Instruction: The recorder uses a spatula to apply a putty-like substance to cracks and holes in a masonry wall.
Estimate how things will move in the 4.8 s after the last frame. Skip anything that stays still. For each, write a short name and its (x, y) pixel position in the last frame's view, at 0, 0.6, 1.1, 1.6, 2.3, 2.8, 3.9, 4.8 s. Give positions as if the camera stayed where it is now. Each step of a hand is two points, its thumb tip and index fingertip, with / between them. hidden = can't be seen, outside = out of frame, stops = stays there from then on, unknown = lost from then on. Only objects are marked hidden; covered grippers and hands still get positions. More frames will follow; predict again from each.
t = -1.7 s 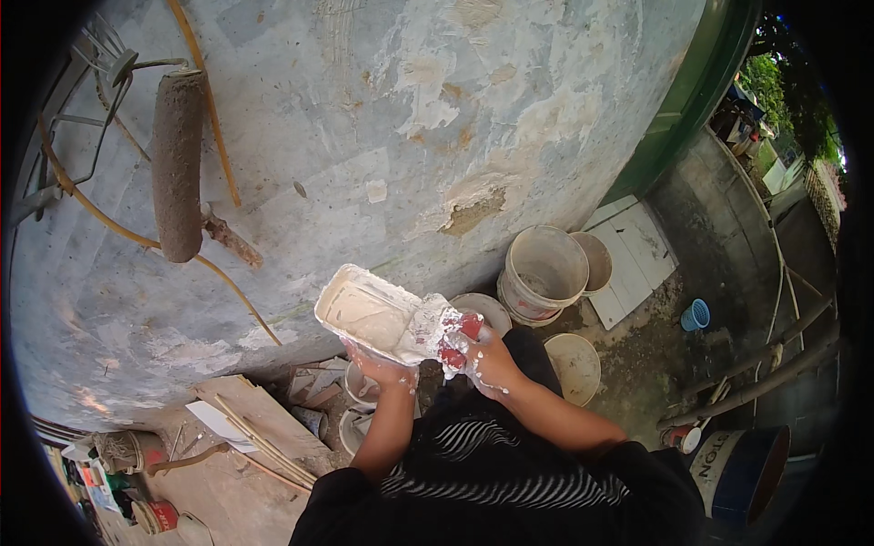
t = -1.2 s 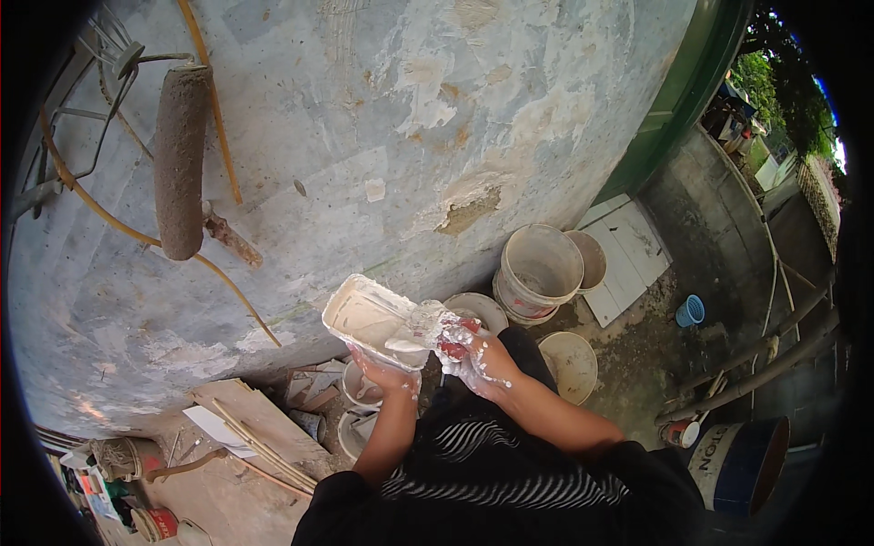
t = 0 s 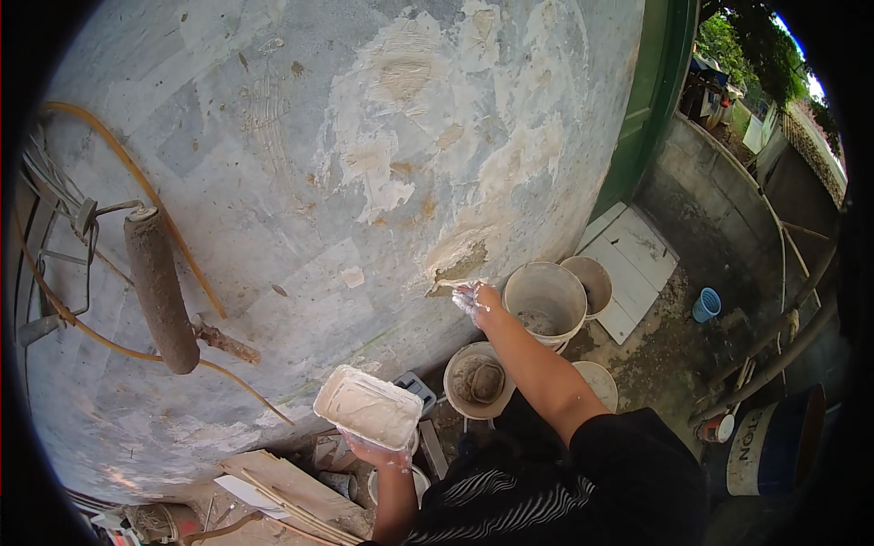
white rectangular putty tub: (367, 407) (361, 407) (362, 407) (368, 405) (368, 411) (368, 412) (388, 398) (403, 415)
red-handled putty spatula: (462, 289) (456, 265) (450, 275) (469, 270) (466, 256) (456, 255) (447, 377) (420, 377)
left hand: (340, 428)/(349, 393) (335, 430)/(344, 396) (334, 428)/(343, 393) (340, 425)/(350, 391) (338, 434)/(347, 402) (336, 434)/(348, 399) (347, 423)/(367, 383) (359, 429)/(381, 390)
right hand: (473, 281)/(466, 283) (462, 250)/(456, 250) (454, 264)/(447, 263) (470, 261)/(466, 263) (473, 252)/(468, 251) (457, 255)/(452, 251) (485, 402)/(475, 386) (453, 396)/(446, 373)

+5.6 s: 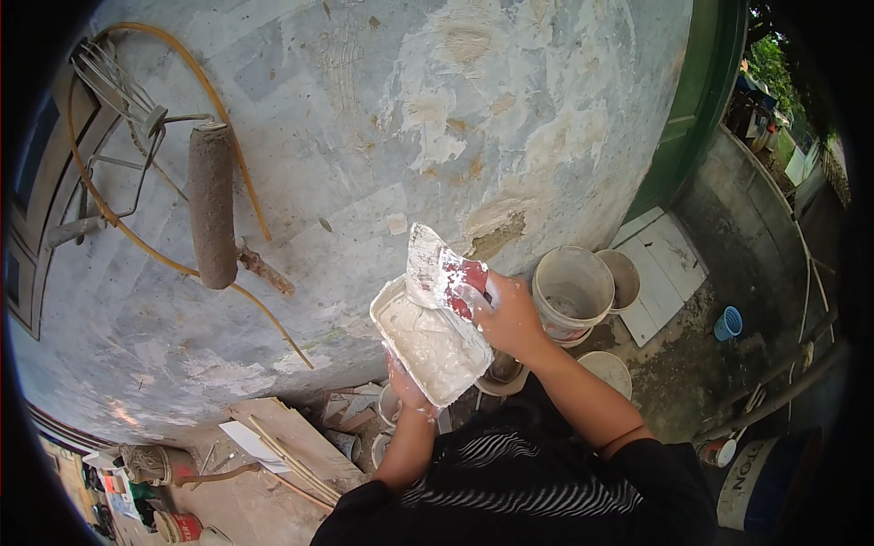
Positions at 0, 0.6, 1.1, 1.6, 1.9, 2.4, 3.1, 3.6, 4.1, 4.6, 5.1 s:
white rectangular putty tub: (430, 341) (410, 349) (416, 350) (421, 349) (424, 349) (419, 349) (428, 352) (426, 349) (425, 346) (430, 351) (421, 346)
red-handled putty spatula: (442, 274) (419, 300) (400, 316) (406, 288) (410, 321) (411, 323) (416, 324) (419, 341) (417, 328) (413, 315) (419, 331)
right hand: (467, 302)/(467, 281) (431, 325)/(434, 314) (441, 326)/(432, 306) (441, 310)/(434, 290) (444, 328)/(434, 308) (448, 331)/(441, 314) (450, 329)/(434, 306) (454, 340)/(439, 319) (458, 335)/(443, 311) (455, 328)/(440, 300) (459, 331)/(444, 307)

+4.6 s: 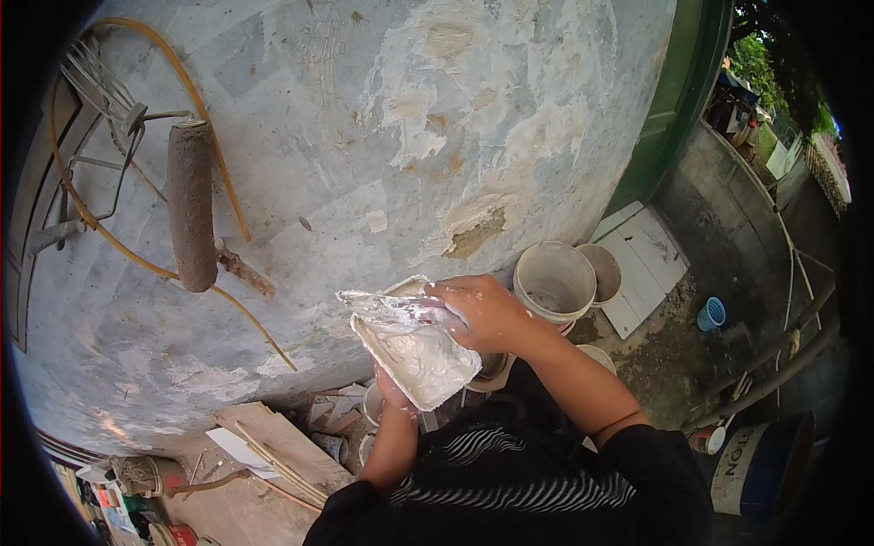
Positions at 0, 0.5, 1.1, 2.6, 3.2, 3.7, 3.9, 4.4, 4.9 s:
white rectangular putty tub: (417, 348) (407, 343) (407, 341) (413, 346) (413, 351) (420, 351) (417, 351) (416, 349) (390, 336)
red-handled putty spatula: (399, 311) (406, 327) (397, 308) (381, 319) (396, 335) (402, 304) (405, 336) (421, 291) (427, 308)
left hand: (369, 348)/(399, 318) (362, 347)/(390, 316) (363, 345)/(390, 315) (371, 350)/(399, 317) (376, 351)/(404, 321) (378, 350)/(406, 320) (375, 350)/(404, 319) (373, 349)/(403, 317) (349, 346)/(375, 309)
right hand: (442, 323)/(426, 295) (446, 327)/(430, 303) (445, 322)/(424, 293) (422, 333)/(398, 306) (435, 339)/(414, 308) (442, 324)/(421, 289) (443, 340)/(422, 308) (457, 306)/(443, 269) (458, 326)/(450, 288)

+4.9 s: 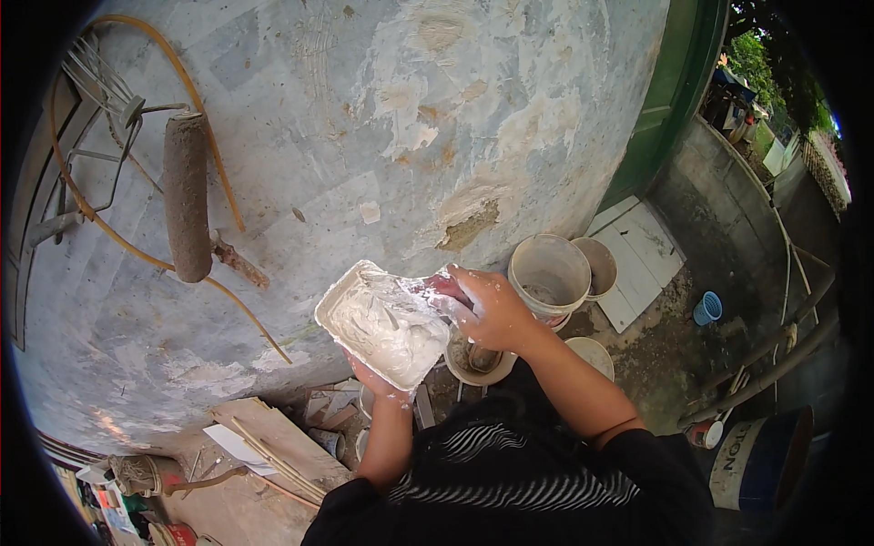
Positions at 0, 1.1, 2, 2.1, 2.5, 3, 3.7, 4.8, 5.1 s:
white rectangular putty tub: (382, 326) (369, 319) (369, 328) (369, 332) (365, 341) (366, 338) (369, 335) (374, 345) (371, 346)
red-handled putty spatula: (418, 296) (419, 315) (516, 253) (517, 248) (507, 226) (515, 206) (512, 201) (508, 212) (529, 185)
left hand: (342, 336)/(367, 299) (329, 343)/(353, 297) (337, 341)/(358, 308) (339, 343)/(359, 311) (335, 350)/(358, 320) (337, 347)/(358, 319) (342, 342)/(362, 317) (346, 352)/(362, 327) (343, 356)/(359, 331)
right hand: (449, 313)/(441, 275) (455, 334)/(446, 306) (523, 261)/(516, 256) (524, 253)/(517, 248) (521, 219)/(510, 219) (528, 190)/(520, 188) (522, 187)/(515, 187) (514, 203)/(509, 202) (532, 187)/(525, 187)

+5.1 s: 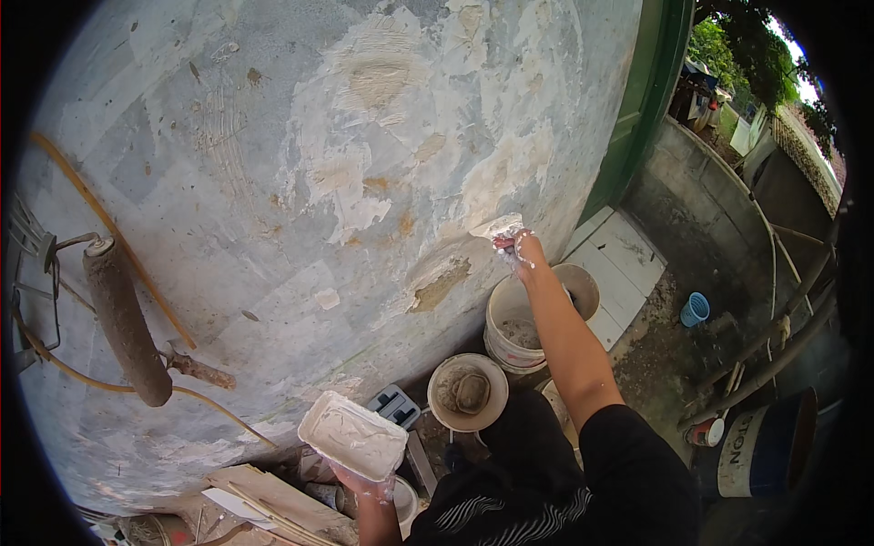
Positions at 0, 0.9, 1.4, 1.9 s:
red-handled putty spatula: (504, 232) (468, 347) (399, 417) (398, 426)
left hand: (325, 449)/(337, 420) (316, 440)/(334, 399) (325, 450)/(341, 410) (316, 447)/(332, 406)
right hand: (507, 233)/(500, 235) (494, 356)/(489, 339) (436, 418)/(430, 390) (434, 429)/(413, 408)

